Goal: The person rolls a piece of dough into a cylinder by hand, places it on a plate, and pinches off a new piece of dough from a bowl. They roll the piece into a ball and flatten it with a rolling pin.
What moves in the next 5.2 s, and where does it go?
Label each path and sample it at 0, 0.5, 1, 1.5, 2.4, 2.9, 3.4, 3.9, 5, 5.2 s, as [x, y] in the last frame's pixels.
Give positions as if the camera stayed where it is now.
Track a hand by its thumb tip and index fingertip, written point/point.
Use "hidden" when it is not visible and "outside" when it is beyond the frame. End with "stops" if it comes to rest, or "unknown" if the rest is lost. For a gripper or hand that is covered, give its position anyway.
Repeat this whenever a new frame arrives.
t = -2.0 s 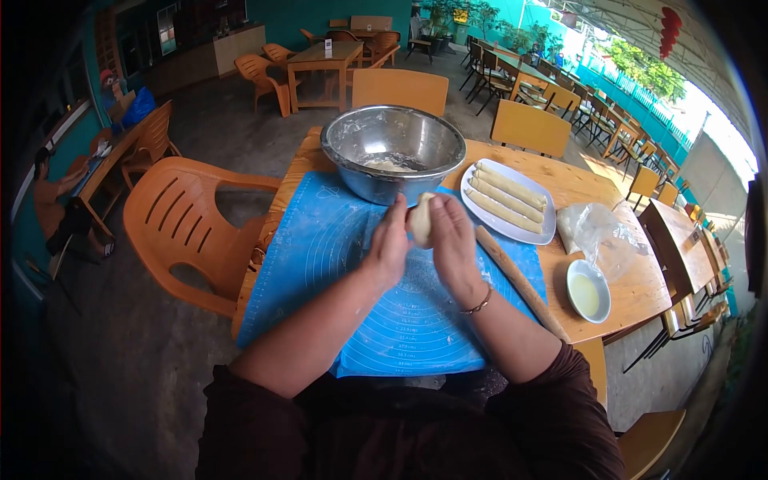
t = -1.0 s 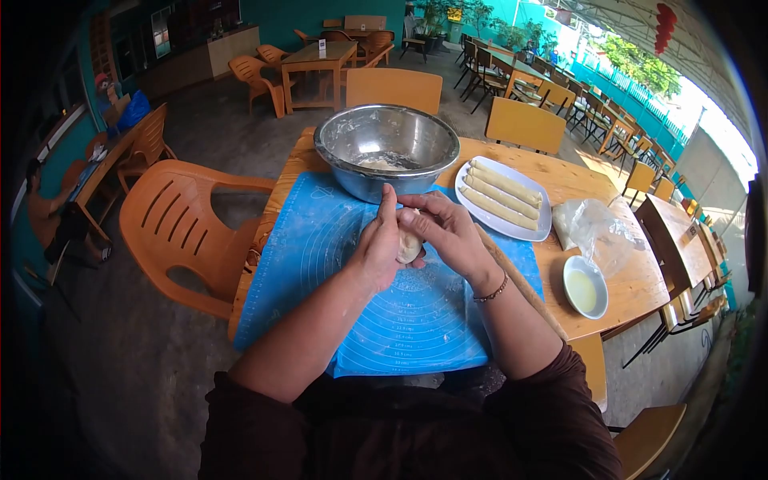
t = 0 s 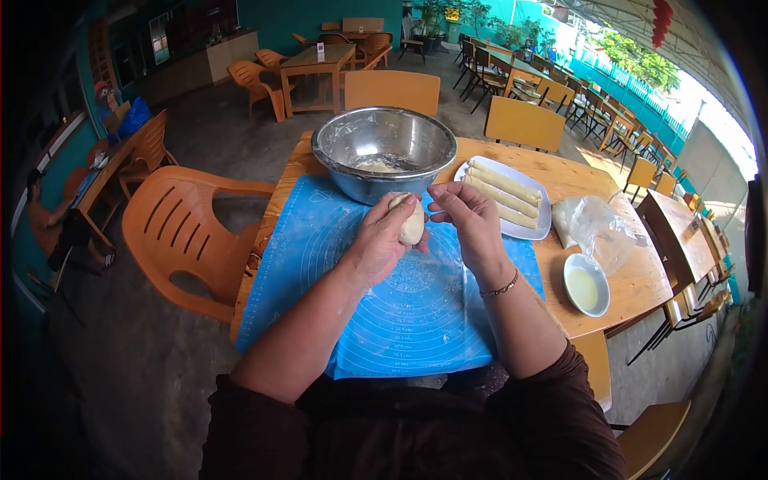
piece of pale dough: [409, 221] [407, 221] [399, 225] [392, 229] [390, 212] [398, 229] [410, 237] [423, 246] [417, 247] [418, 252]
left hand: [406, 193]/[421, 197] [387, 183]/[426, 187] [391, 190]/[411, 198] [359, 180]/[403, 208] [355, 183]/[397, 183] [390, 182]/[411, 191] [384, 184]/[409, 191] [398, 212]/[436, 194] [412, 206]/[437, 194] [416, 205]/[455, 203]
right hand: [438, 190]/[430, 191] [426, 194]/[419, 197] [405, 220]/[401, 200] [403, 224]/[396, 198] [390, 233]/[402, 192] [401, 227]/[399, 210] [401, 230]/[402, 186] [423, 216]/[447, 172] [428, 242]/[449, 173] [438, 204]/[470, 151]

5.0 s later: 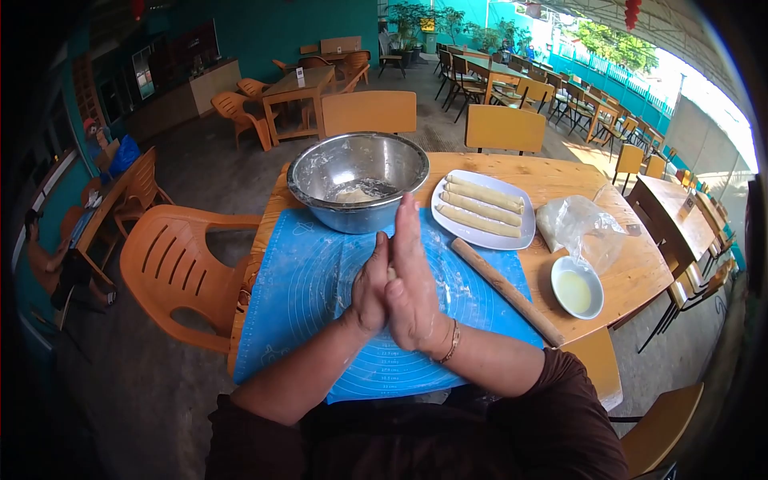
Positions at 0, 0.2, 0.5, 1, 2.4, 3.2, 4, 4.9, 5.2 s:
piece of pale dough: [391, 274] [394, 281] [398, 291] [403, 307] [385, 298] [389, 328] stops
wooden rolling pin: [508, 292] [508, 292] [508, 292] [508, 292] [503, 287] [409, 306] [398, 299] [397, 319] [396, 327]
left hand: [379, 236]/[408, 219] [383, 235]/[426, 226] [388, 238]/[423, 234] [403, 279]/[418, 278] [396, 297]/[372, 280] [350, 256]/[346, 241] [360, 276]/[345, 247] [356, 305]/[341, 261] [355, 320]/[341, 275]
right hand: [392, 273]/[410, 201] [404, 232]/[433, 173] [387, 235]/[426, 167] [554, 214]/[504, 180] [507, 294]/[510, 274] [423, 315]/[409, 290] [404, 266]/[432, 235] [408, 310]/[434, 264] [405, 330]/[433, 276]

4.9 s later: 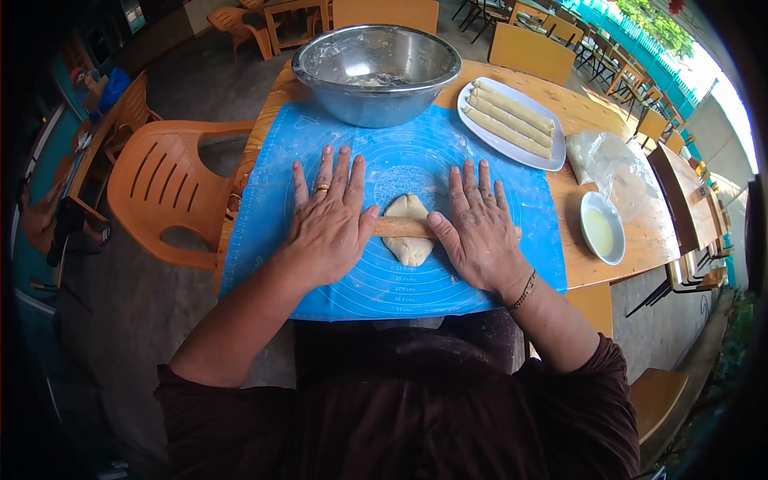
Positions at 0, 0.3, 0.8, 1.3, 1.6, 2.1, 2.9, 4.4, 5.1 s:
wooden rolling pin: [418, 228] [418, 237] [412, 252] [413, 269] [415, 273] [415, 261] [408, 217] [406, 282] [405, 242]
left hand: [368, 208]/[353, 155] [367, 227]/[353, 171] [362, 269]/[349, 215] [357, 314]/[349, 252] [359, 314]/[349, 254] [388, 236]/[357, 184] [372, 151]/[355, 148] [375, 303]/[350, 240] [373, 211]/[337, 165]
right hand: [431, 218]/[462, 168] [427, 241]/[462, 181] unknown

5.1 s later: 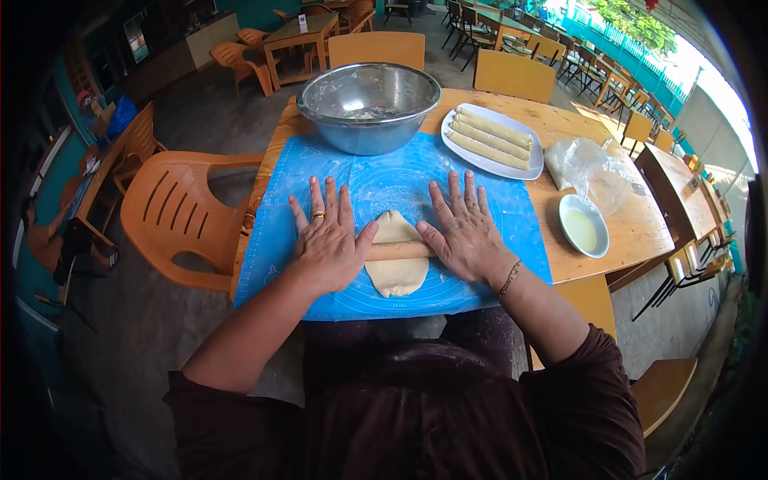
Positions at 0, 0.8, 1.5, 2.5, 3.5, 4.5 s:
wooden rolling pin: [398, 250] [396, 218] [397, 215] [388, 191] [393, 252] [445, 275]
left hand: [370, 223]/[338, 187] [342, 162]/[325, 158] [360, 184]/[330, 168] [329, 154]/[300, 146] [341, 263]/[313, 224] [392, 224]/[378, 195]
right hand: [421, 225]/[438, 183] [416, 171]/[436, 156] [423, 193]/[431, 165] [427, 160]/[435, 132] [428, 286]/[455, 229] [504, 287]/[498, 272]

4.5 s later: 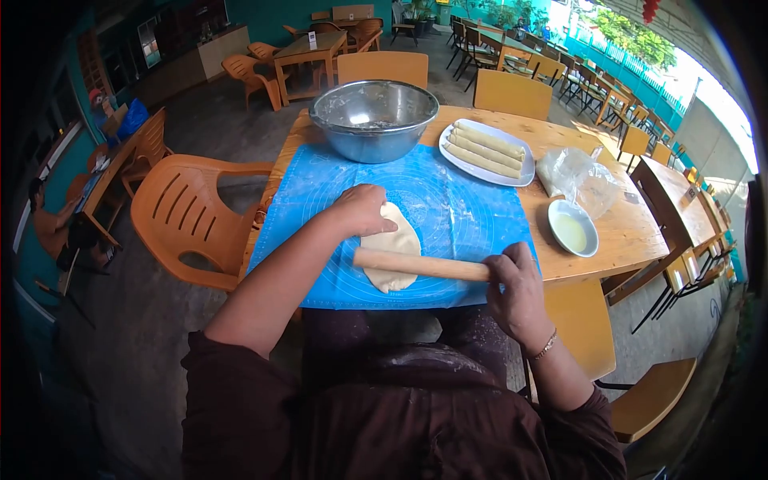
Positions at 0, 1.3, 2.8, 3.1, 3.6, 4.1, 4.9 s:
piece of pale dough: [391, 244] [411, 230] [411, 230] [411, 230] [415, 221] [417, 223] [417, 230]
wooden rolling pin: [438, 268] [421, 218] [413, 237] [410, 244] [414, 229] [415, 233] [416, 235]
left hand: [392, 223]/[380, 198] [403, 170]/[396, 170] [395, 230]/[384, 199] [393, 254]/[383, 212] [403, 212]/[380, 185] [397, 222]/[388, 201] [401, 248]/[395, 199]
right hand: [494, 279]/[487, 264] [453, 226]/[455, 213] [431, 222]/[452, 194] [430, 246]/[458, 195] [434, 196]/[464, 167] [439, 212]/[464, 179] [436, 222]/[443, 216]

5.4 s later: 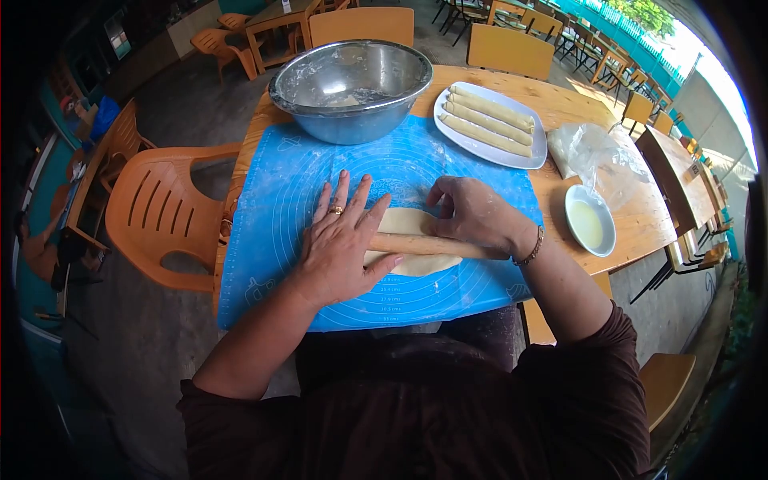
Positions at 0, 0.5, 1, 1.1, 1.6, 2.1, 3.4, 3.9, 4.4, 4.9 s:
piece of pale dough: [410, 240] [409, 244] [421, 247] [421, 247] [435, 257] [420, 263] [435, 290] [425, 245] [418, 237] [418, 237]
wooden rolling pin: [408, 244] [407, 249] [410, 251] [410, 252] [427, 227] [427, 237] [443, 199] [457, 201] [426, 225] [428, 239]
left hand: [392, 254]/[383, 196] [390, 257]/[379, 204] [410, 270]/[404, 222] [422, 290]/[427, 255] [424, 303]/[428, 272] [420, 297]/[422, 280] [425, 265]/[431, 249] [419, 217]/[412, 209] [326, 191]/[319, 173] [397, 233]/[373, 183]
right hand: [434, 224]/[439, 212] [433, 224]/[435, 216] [473, 229]/[483, 218] [470, 263]/[476, 245] [494, 224]/[482, 234] [483, 249]/[480, 254] [508, 244]/[503, 254] [526, 247]/[520, 256] [492, 235]/[489, 218] [476, 180]/[487, 200]

